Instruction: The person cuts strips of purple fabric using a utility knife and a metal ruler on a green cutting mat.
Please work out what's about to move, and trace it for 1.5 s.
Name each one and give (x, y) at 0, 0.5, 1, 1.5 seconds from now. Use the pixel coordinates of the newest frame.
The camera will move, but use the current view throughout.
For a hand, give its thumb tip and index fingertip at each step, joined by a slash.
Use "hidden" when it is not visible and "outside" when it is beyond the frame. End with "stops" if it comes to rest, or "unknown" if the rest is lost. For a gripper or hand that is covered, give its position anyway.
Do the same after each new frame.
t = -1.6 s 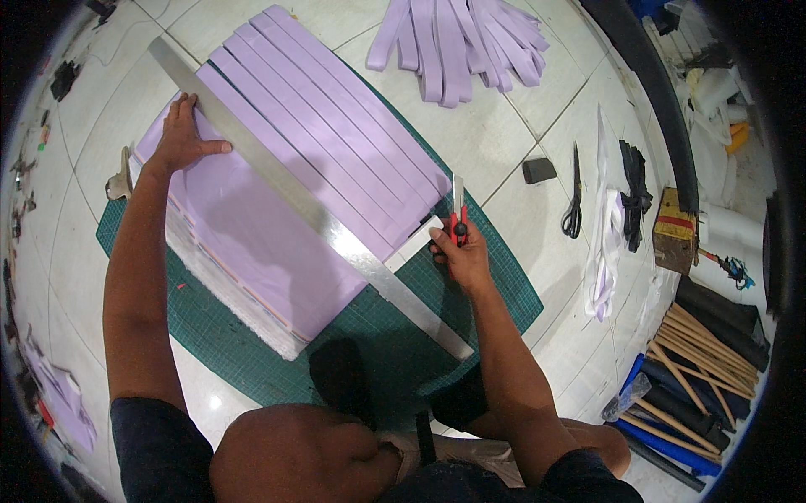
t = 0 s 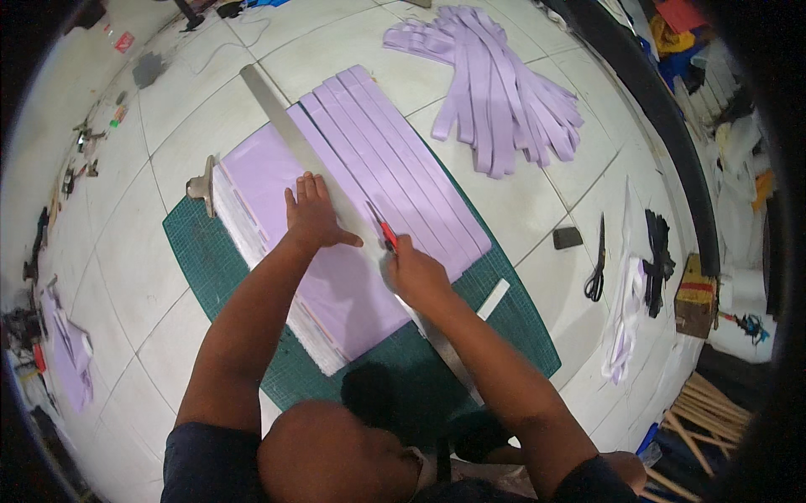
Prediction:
red utility knife: (387, 233) (355, 205) (414, 288) (455, 312)
long metal ruler: (353, 224) (347, 214) (362, 243) (364, 239)
right hand: (393, 258)/(402, 252) (361, 227)/(371, 216) (422, 315)/(430, 304) (465, 336)/(471, 327)

